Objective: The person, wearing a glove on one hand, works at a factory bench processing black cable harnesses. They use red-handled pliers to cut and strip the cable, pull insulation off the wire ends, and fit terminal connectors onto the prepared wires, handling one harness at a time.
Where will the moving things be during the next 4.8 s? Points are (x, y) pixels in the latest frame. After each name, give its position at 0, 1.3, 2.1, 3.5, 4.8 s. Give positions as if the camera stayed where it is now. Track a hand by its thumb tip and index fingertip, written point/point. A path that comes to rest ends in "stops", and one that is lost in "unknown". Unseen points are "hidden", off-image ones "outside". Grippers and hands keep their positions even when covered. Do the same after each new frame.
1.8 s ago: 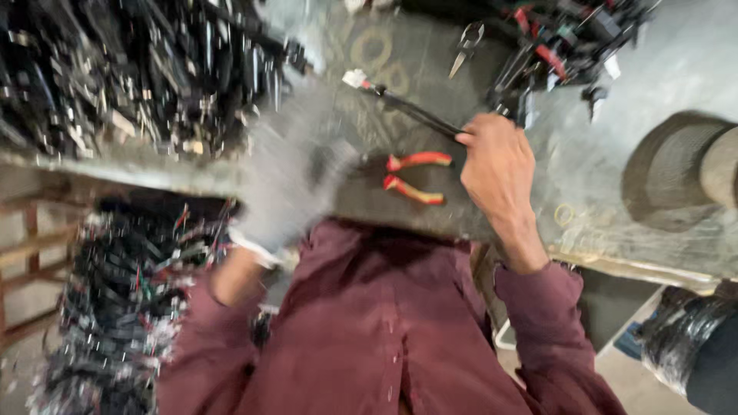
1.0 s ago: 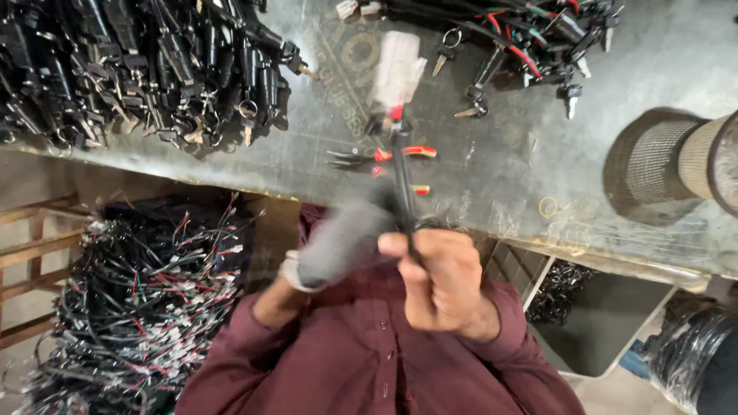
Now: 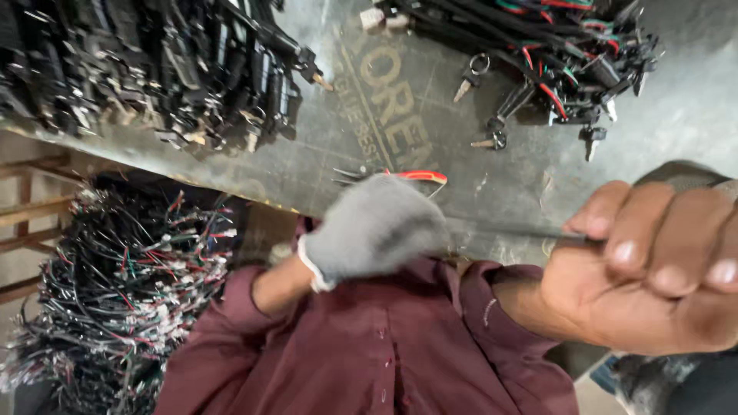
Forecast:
red and yellow pliers: (406, 176) (406, 176) hidden (416, 165) (413, 204)
black cable harness with key switch: (513, 233) (343, 139) (371, 100) (414, 101) (423, 138)
left hand: (435, 237)/(438, 218) (436, 202)/(430, 155) (422, 212)/(438, 173) (364, 167)/(387, 137) (394, 232)/(378, 171)
right hand: (728, 279)/(674, 245) (435, 210)/(438, 167) (416, 193)/(404, 179) (415, 187)/(433, 156) (401, 203)/(418, 187)

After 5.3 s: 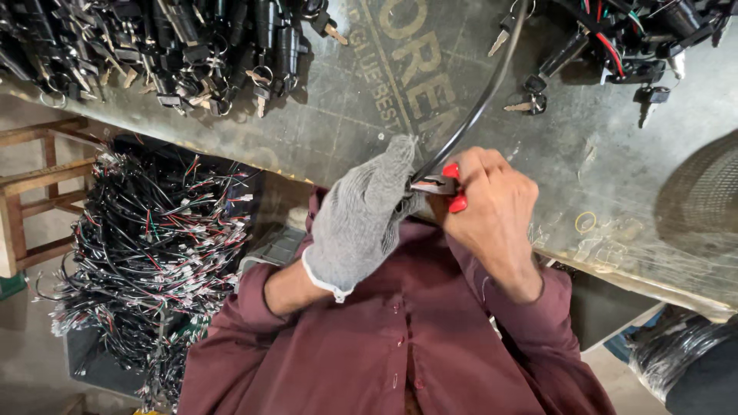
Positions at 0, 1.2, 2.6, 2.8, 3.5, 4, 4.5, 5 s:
red and yellow pliers: (447, 186) (426, 158) (455, 114) stops
black cable harness with key switch: hidden hidden (518, 144) (556, 135) (478, 171) (561, 205) (318, 127) (330, 137)
left hand: (403, 200)/(404, 148) (395, 181)/(389, 117) (438, 181)/(444, 160) (444, 230)/(456, 198) (465, 216)/(477, 205) (447, 219)/(444, 194) (404, 150)/(401, 119) (416, 168)/(409, 126)
right hand: (433, 185)/(455, 172) (403, 157)/(437, 142) (557, 140)/(505, 148) (574, 163)/(523, 178) (474, 189)/(472, 165) outside (421, 170)/(446, 137) (454, 163)/(452, 135)

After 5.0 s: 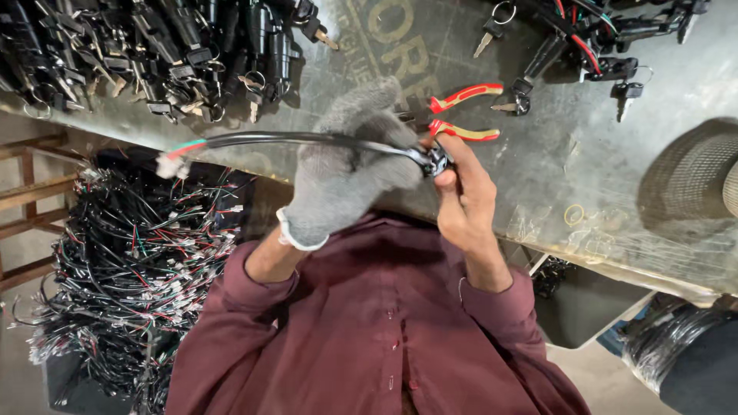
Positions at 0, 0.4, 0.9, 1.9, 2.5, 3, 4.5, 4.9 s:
red and yellow pliers: (444, 116) (444, 116) (444, 116) (444, 116) (444, 116) (444, 116) (436, 183) (440, 187)
black cable harness with key switch: (323, 139) (311, 147) (311, 124) (290, 212) (370, 75) (397, 77) (508, 121) (500, 117)
left hand: (410, 166)/(401, 126) (429, 175)/(411, 98) (404, 170)/(399, 152) (388, 250)/(399, 227) (391, 150)/(413, 123) (396, 159)/(398, 115) (417, 205)/(406, 143) (384, 206)/(403, 157)
right hand: (445, 162)/(442, 135) (440, 184)/(434, 148) (433, 160)/(418, 137) (403, 233)/(379, 212) (411, 173)/(417, 147) (426, 149)/(439, 118) (414, 179)/(435, 166) (420, 186)/(443, 173)

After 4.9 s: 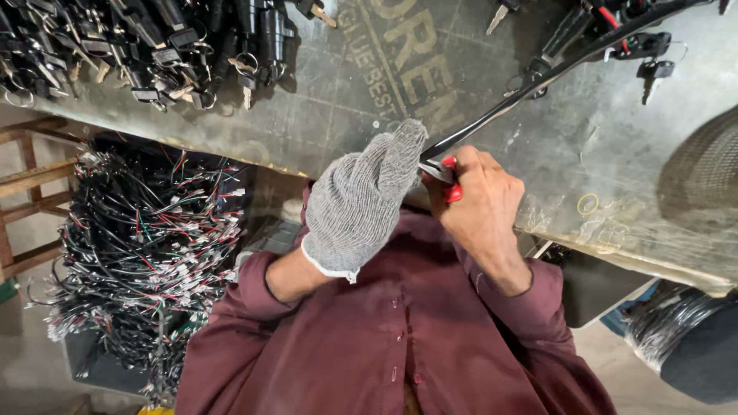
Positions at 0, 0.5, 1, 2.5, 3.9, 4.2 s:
red and yellow pliers: (446, 175) (441, 189) (434, 170) (466, 90) stops
black cable harness with key switch: (513, 101) (459, 176) (493, 104) hidden hidden hidden
black cable harness with key switch: hidden hidden hidden (452, 142) (428, 98) (488, 116)
left hand: (388, 196)/(407, 146) (425, 228)/(429, 148) (410, 184)/(409, 113) (380, 173)/(395, 155) (365, 127)/(387, 122) (424, 173)/(431, 143)
right hand: (426, 174)/(450, 161) (406, 171)/(425, 160) (422, 174)/(447, 162) (464, 185)/(465, 177) outside (521, 125)/(492, 105)

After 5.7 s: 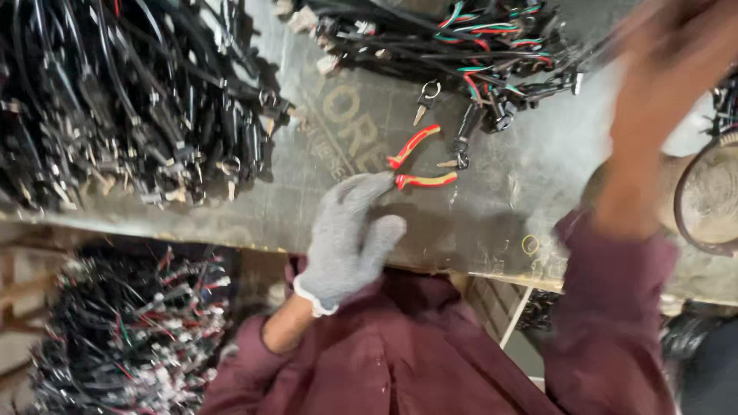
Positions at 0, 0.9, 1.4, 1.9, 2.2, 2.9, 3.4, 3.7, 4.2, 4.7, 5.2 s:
red and yellow pliers: (406, 167) (406, 167) (406, 167) (406, 167) (406, 167) (406, 167) (406, 167) (406, 167) (406, 167) (406, 167) (410, 215)
black cable harness with key switch: hidden (417, 233) (400, 225) (485, 269) (354, 197) (274, 200) (370, 151) (307, 179) (358, 163) (331, 142) (424, 174)
black cable harness with key switch: (468, 121) (468, 121) (468, 121) (468, 121) (468, 121) (468, 121) (468, 121) (468, 121) (468, 121) (457, 116) (485, 139)
left hand: (397, 225)/(381, 180) (375, 272)/(380, 241) (384, 270)/(386, 222) (408, 297)/(414, 276) (364, 237)/(377, 215) (377, 239)/(365, 201) (378, 250)/(368, 206) (388, 250)/(393, 214) (383, 231)/(390, 219) (341, 192)/(343, 167) (366, 232)/(374, 203)
right hand: (626, 25)/outside (402, 271)/(390, 262) (426, 257)/(415, 223) (669, 212)/(640, 240) (388, 206)/(369, 189) (404, 235)/(388, 206) (409, 222)/(390, 214) (391, 234)/(378, 223) (383, 238)/(369, 209) (390, 195)/(394, 141) (386, 207)/(391, 194)

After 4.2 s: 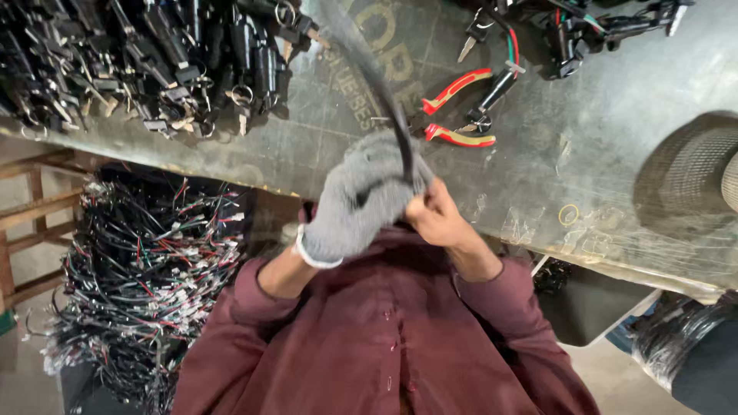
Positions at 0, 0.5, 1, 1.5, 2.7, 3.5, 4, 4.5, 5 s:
red and yellow pliers: (442, 116) (442, 116) (438, 172) (424, 179) (428, 205) (437, 120) stops
black cable harness with key switch: (386, 104) (357, 76) (465, 124) (444, 133) (459, 181) hidden hidden hidden hidden
black cable harness with key switch: hidden hidden hidden hidden hidden (564, 41) (594, 145) (334, 286) (384, 133)
black cable harness with key switch: (498, 90) (514, 53) (546, 86) stops
left hand: (408, 187)/(417, 174) (364, 137)/(369, 108) (389, 187)/(401, 154) (392, 231)/(377, 146) (398, 251)/(421, 181) (306, 120)/(240, 42) (486, 224)/(490, 161) (396, 187)/(404, 162) (381, 178)/(390, 145)
right hand: (404, 192)/(392, 158) (418, 145)/(431, 81) (414, 159)/(420, 145) (395, 181)/(416, 164) (396, 205)/(407, 184) (577, 23)/(620, 11) (639, 159)/(578, 153) (390, 303)/(382, 279) (424, 189)/(433, 187)

